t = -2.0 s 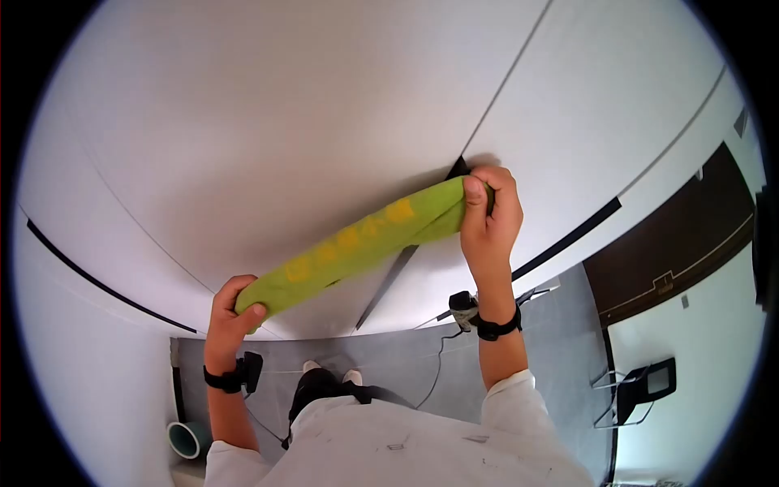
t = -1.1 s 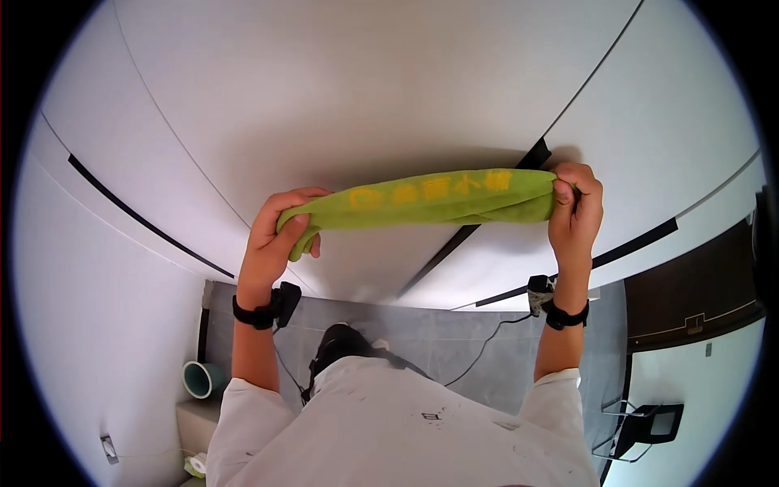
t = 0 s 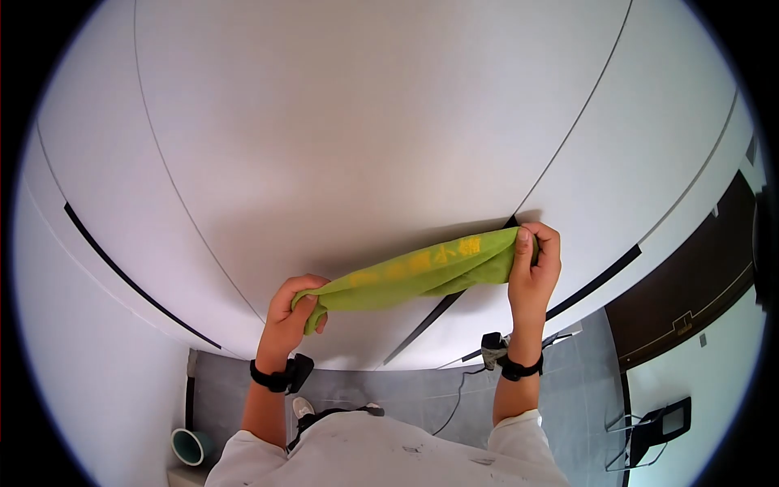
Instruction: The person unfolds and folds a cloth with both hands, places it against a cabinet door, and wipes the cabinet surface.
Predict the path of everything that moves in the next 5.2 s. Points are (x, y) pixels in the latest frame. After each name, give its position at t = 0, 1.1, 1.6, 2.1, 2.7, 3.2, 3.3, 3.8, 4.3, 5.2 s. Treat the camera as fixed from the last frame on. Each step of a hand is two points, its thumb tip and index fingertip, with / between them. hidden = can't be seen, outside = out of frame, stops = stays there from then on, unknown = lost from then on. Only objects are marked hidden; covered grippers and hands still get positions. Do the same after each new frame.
green cloth with yellow lettering: (416, 270) (420, 277) (408, 280) (408, 279) (427, 273) (424, 276) (411, 284) (373, 312) (214, 342) (344, 315)
left hand: (310, 298)/(320, 284) (319, 303)/(328, 292) (321, 306)/(329, 295) (324, 311)/(331, 299) (336, 302)/(342, 292) (335, 311)/(338, 297) (328, 314)/(333, 300) (301, 323)/(306, 319) (192, 327)/(201, 331) (276, 299)/(284, 300)
right hand: (522, 232)/(525, 228) (520, 231)/(517, 232) (520, 228)/(521, 229) (523, 228)/(528, 228) (520, 232)/(524, 233) (516, 231)/(523, 229) (508, 232)/(516, 229) (452, 285)/(461, 285) (211, 350)/(215, 339) (402, 316)/(408, 309)

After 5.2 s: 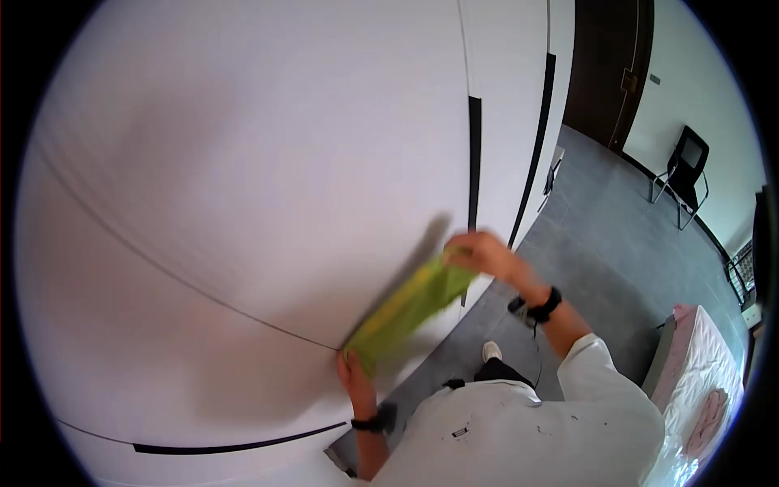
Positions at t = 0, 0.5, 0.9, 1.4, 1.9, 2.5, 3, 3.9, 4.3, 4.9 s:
green cloth with yellow lettering: (410, 304) (494, 131) (498, 131) (488, 182) (508, 219) (464, 150) (415, 180) (312, 401) (317, 428) (453, 177)
left hand: (350, 351)/(355, 345) (439, 158)/(430, 151) (462, 115)/(457, 133) (461, 167)/(453, 179) (523, 212)/(509, 213) (438, 109)/(427, 107) (370, 252)/(368, 249) (294, 420)/(302, 414) (289, 432)/(290, 421) (399, 270)/(399, 268)
right hand: (450, 259)/(449, 250) (529, 103)/(528, 103) (521, 126)/(519, 127) (502, 181)/(502, 179) (509, 212)/(509, 215) (504, 148)/(503, 157) (439, 79)/(441, 81) (305, 409)/(300, 403) (299, 425)/(295, 418) (483, 79)/(490, 83)

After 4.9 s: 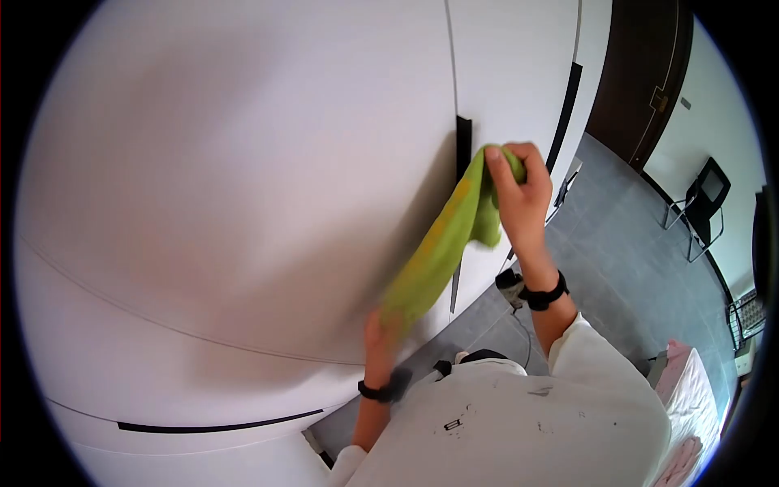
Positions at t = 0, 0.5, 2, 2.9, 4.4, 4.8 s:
green cloth with yellow lettering: (446, 241) (422, 245) (164, 429) (313, 350) (260, 396) (261, 402)
left hand: (389, 308)/(390, 304) (381, 311)/(384, 302) (118, 419)/(118, 422) (268, 369)/(264, 357) (226, 406)/(225, 394) (222, 411)/(228, 398)
right hand: (490, 154)/(498, 156) (476, 131)/(477, 127) (207, 412)/(201, 404) (362, 314)/(367, 308) (316, 379)/(305, 360) (304, 384)/(311, 369)

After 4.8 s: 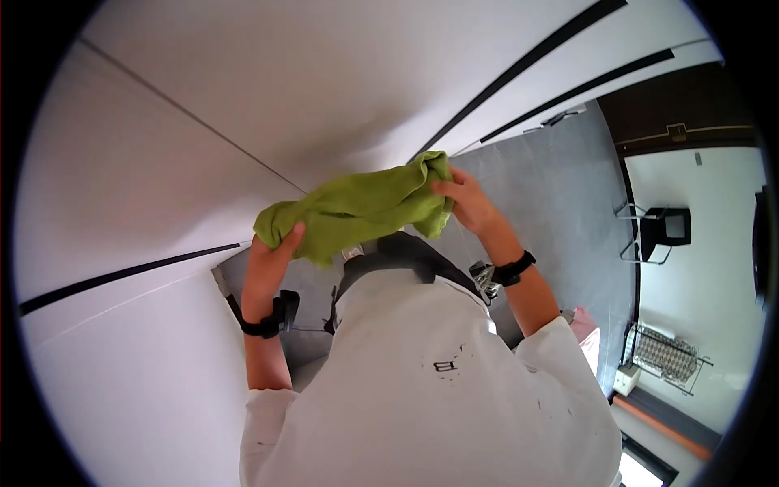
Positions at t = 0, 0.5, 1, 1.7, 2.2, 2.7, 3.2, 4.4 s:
green cloth with yellow lettering: (359, 207) (381, 193) (560, 131) (589, 118) (564, 116) (553, 118) (526, 136) (519, 143)
left hand: (294, 226)/(292, 207) (325, 233)/(324, 213) (489, 126)/(476, 124) (520, 110)/(506, 109) (486, 119)/(474, 116) (507, 182)/(481, 151) (461, 192)/(460, 180) (416, 214)/(414, 209)
right hand: (434, 184)/(423, 170) (456, 167)/(451, 155) (598, 129)/(607, 138) (637, 104)/(626, 103) (603, 94)/(596, 82) (588, 77)/(584, 61) (571, 86)/(564, 80) (574, 85)/(558, 81)

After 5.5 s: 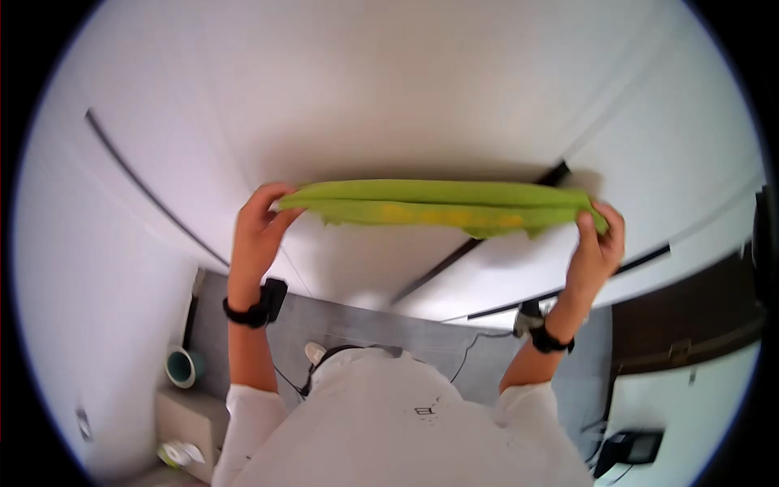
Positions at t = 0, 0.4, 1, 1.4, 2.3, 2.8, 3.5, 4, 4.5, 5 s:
green cloth with yellow lettering: (444, 205) (414, 204) (286, 191) hidden hidden hidden hidden hidden hidden hidden
left hand: (295, 207)/(292, 186) (309, 223)/(302, 217) (157, 192)/(151, 184) unknown
right hand: (581, 213)/(594, 203) (558, 176)/(569, 177) (528, 171)/(562, 177) unknown

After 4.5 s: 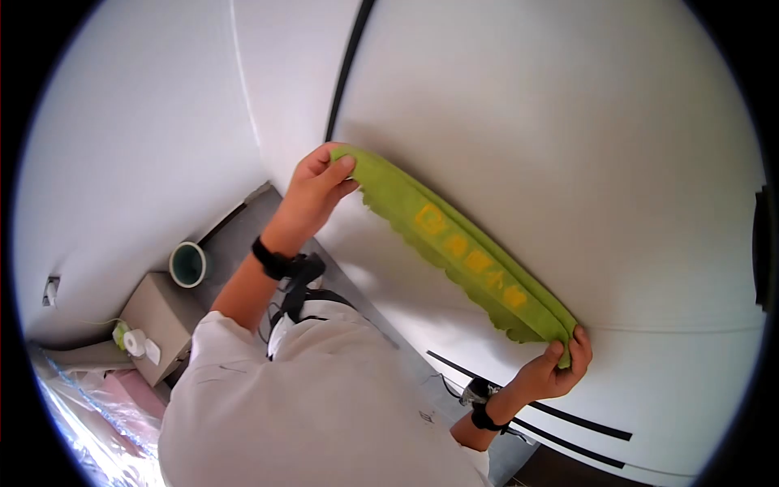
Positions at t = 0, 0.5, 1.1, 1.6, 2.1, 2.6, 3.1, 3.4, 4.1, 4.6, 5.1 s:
green cloth with yellow lettering: (458, 248) (417, 225) (559, 381) (598, 403) (596, 396) (587, 392) (558, 367) (501, 305) (384, 225) (547, 391) (593, 419)
left hand: (348, 158)/(356, 153) (328, 154)/(327, 150) (498, 329)/(508, 315) (545, 354)/(552, 341) (540, 348)/(544, 338) (511, 343)/(518, 333) (507, 323)/(509, 314) (430, 252)/(430, 248) (337, 191)/(342, 190) (462, 362)/(470, 358) (530, 403)/(534, 406)
right hand: (563, 343)/(576, 343) (510, 305)/(519, 299) (582, 415)/(585, 417) (636, 422)/(639, 419) (634, 413)/(635, 415) (632, 417)/(635, 425) (615, 394)/(616, 399) (565, 339)/(573, 342) (428, 261)/(437, 251) (596, 406)/(600, 412) (643, 427)/(644, 429)

